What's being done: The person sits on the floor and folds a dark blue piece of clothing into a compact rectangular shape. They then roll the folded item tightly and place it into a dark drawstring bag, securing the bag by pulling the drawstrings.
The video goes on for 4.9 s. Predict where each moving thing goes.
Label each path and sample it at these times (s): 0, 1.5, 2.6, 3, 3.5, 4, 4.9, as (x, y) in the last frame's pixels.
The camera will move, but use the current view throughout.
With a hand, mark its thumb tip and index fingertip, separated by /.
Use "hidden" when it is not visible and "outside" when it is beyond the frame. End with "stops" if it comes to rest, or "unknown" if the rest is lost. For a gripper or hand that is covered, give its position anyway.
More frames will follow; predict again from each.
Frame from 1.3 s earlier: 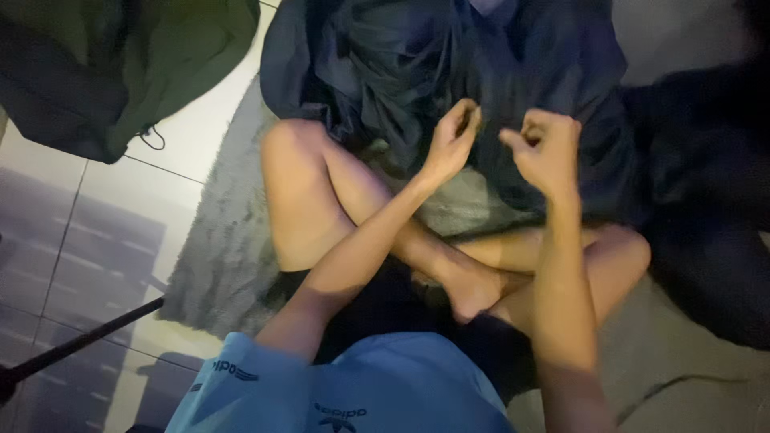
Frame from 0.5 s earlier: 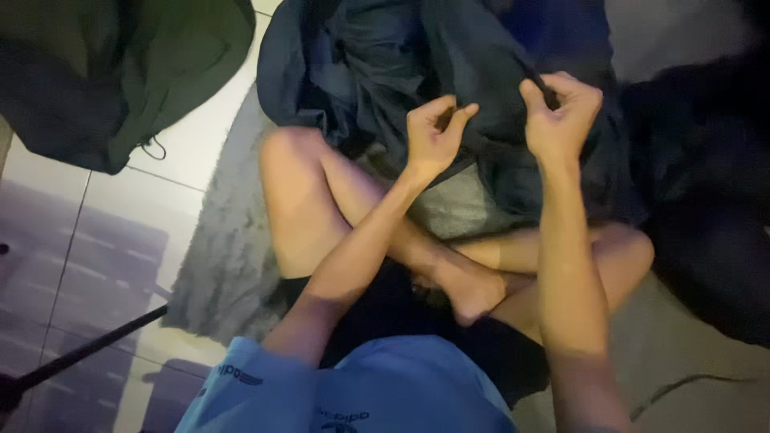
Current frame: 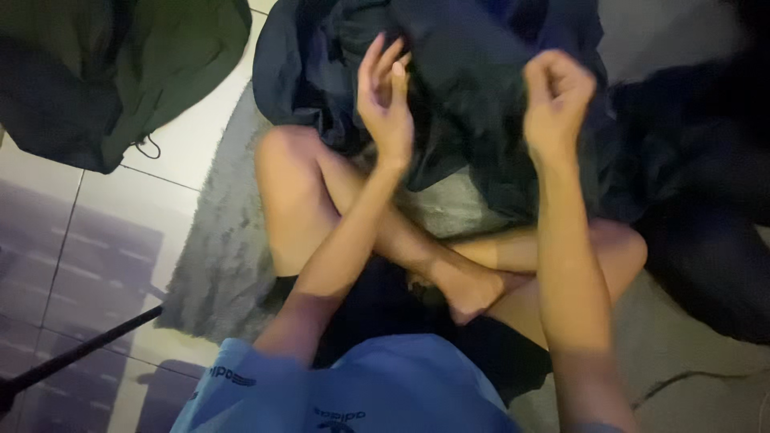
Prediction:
left hand: (396, 66)/(379, 39) (475, 133)/(463, 147) (496, 136)/(477, 151) (434, 81)/(430, 112) (466, 82)/(459, 97) (476, 106)/(481, 117) (448, 90)/(423, 81)
right hand: (530, 62)/(533, 84) (510, 57)/(506, 75) (540, 77)/(528, 106) (586, 100)/(565, 126) (486, 116)/(495, 149) (493, 117)/(502, 113) (519, 90)/(521, 116)

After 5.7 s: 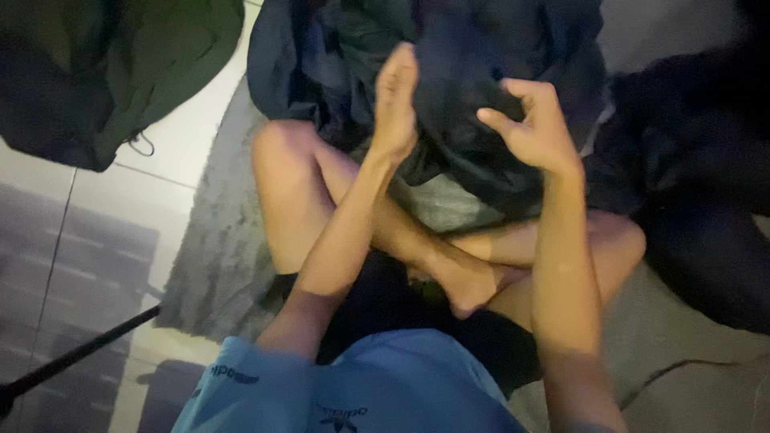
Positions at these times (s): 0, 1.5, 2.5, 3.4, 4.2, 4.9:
dark blue jacket: (436, 75) (431, 73) (429, 70) (436, 70) (444, 70) (476, 152)
left hand: (409, 65)/(410, 43) (427, 45)/(422, 60) (440, 71)/(444, 74) (456, 76)/(466, 66) (516, 197)/(511, 205) (466, 364)/(475, 352)
right hand: (474, 110)/(489, 115) (455, 112)/(463, 123) (486, 109)/(488, 108) (543, 97)/(561, 107) (512, 133)/(522, 114) (501, 229)/(542, 132)

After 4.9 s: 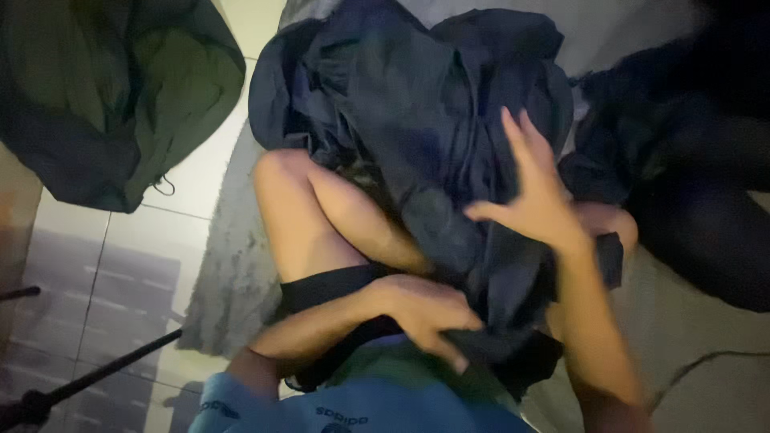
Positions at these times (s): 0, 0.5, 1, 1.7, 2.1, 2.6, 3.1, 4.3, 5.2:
dark blue jacket: (439, 150) (437, 177) (451, 191) (474, 179) (468, 195) (438, 188) (429, 163) (422, 150) (454, 145)
left hand: (450, 348)/(461, 337) (448, 203)/(465, 174) (385, 155)/(369, 96) outside (410, 103)/(386, 84) (350, 45)/(314, 17) (354, 17)/(353, 9) (300, 8)/outside (326, 65)/(287, 40)
right hand: (472, 218)/(493, 124) (459, 185)/(460, 168) (456, 223)/(448, 200) (396, 210)/(411, 183) (476, 182)/(492, 150) (533, 71)/(526, 66) (505, 55)/(534, 31) (539, 8)/(541, 8) (554, 133)/(584, 110)

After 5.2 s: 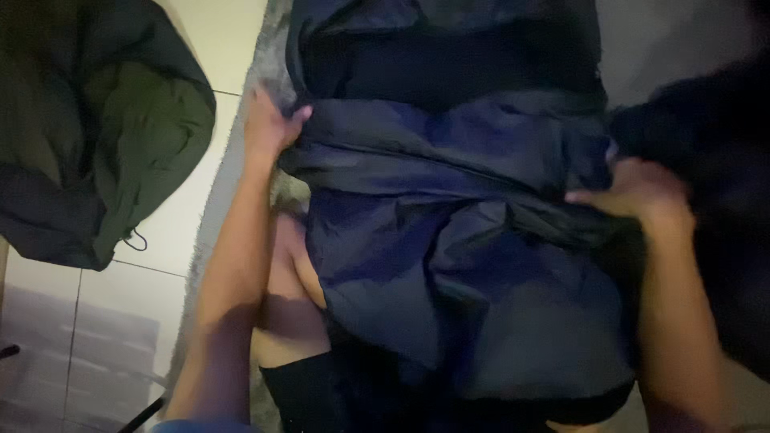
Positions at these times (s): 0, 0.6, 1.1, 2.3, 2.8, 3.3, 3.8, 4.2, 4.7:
dark blue jacket: (457, 204) (468, 190) (468, 193) (465, 197) (465, 201) (462, 203) (458, 199) stops
left hand: (310, 110)/(264, 82) (334, 91)/(360, 67) (359, 97)/(359, 99) (380, 24)/(367, 55) (374, 65)/(376, 48) (385, 67)/(378, 36) (351, 50)/(358, 38) (358, 58)/(368, 44) (392, 66)/(386, 50)
right hand: (572, 198)/(608, 166) (563, 166)/(579, 138) (577, 116)/(572, 104) (578, 69)/(568, 81) (576, 81)/(578, 80) (560, 91)/(566, 83) (571, 120)/(571, 87) (594, 76)/(603, 62) (548, 71)/(560, 68)

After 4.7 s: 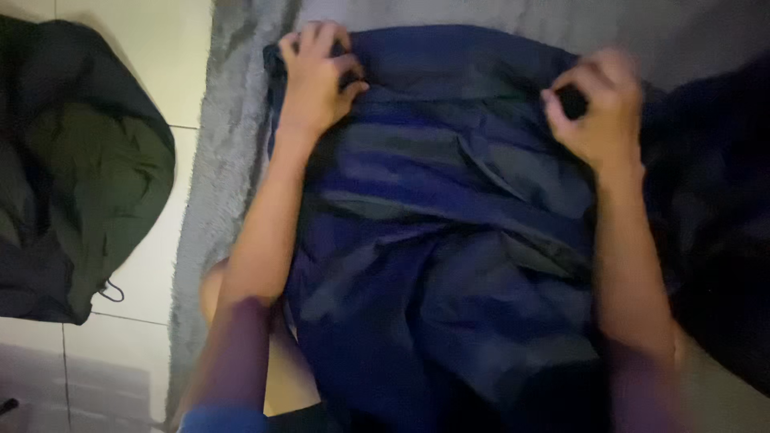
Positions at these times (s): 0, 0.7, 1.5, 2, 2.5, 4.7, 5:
dark blue jacket: (455, 235) (451, 229) (446, 230) (452, 233) (444, 239) (457, 193) (450, 190)
left hand: (367, 88)/(358, 72) (446, 148)/(432, 137) (318, 49)/(313, 52) (311, 44)/(307, 61) (295, 44)/(277, 68) outside (314, 128)/(284, 127)
right hand: (548, 91)/(562, 88) (463, 140)/(471, 138) (586, 87)/(603, 108) (652, 78)/(659, 100) (626, 93)/(638, 118) outside (599, 123)/(593, 122)

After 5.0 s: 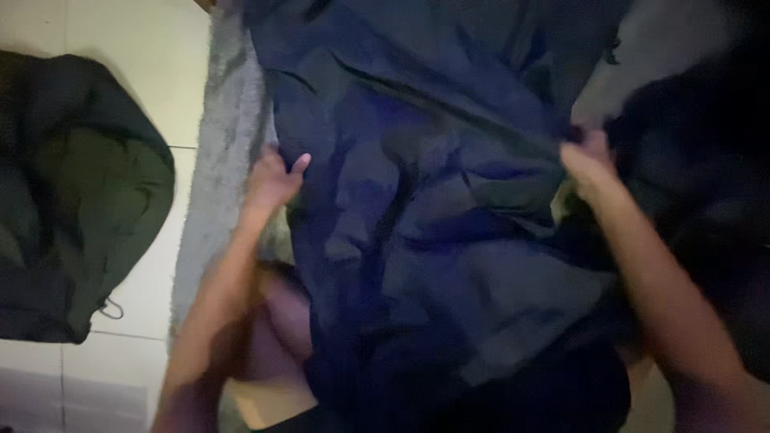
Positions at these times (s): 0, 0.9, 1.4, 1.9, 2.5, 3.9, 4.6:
dark blue jacket: (439, 198) (428, 201) (432, 194) (425, 191) (437, 181) (439, 205) (443, 221)
left hand: (310, 147)/(282, 149) (264, 146)/(232, 124) (341, 71)/(310, 20) (377, 73)/(339, 4) (382, 127)/(365, 83) (379, 226)/(378, 182) (387, 277)/(384, 253)
right hand: (572, 129)/(568, 130) (597, 157)/(619, 129) (526, 52)/(551, 8) (463, 57)/outside (462, 129)/(472, 84) (480, 207)/(481, 172) (497, 288)/(486, 258)

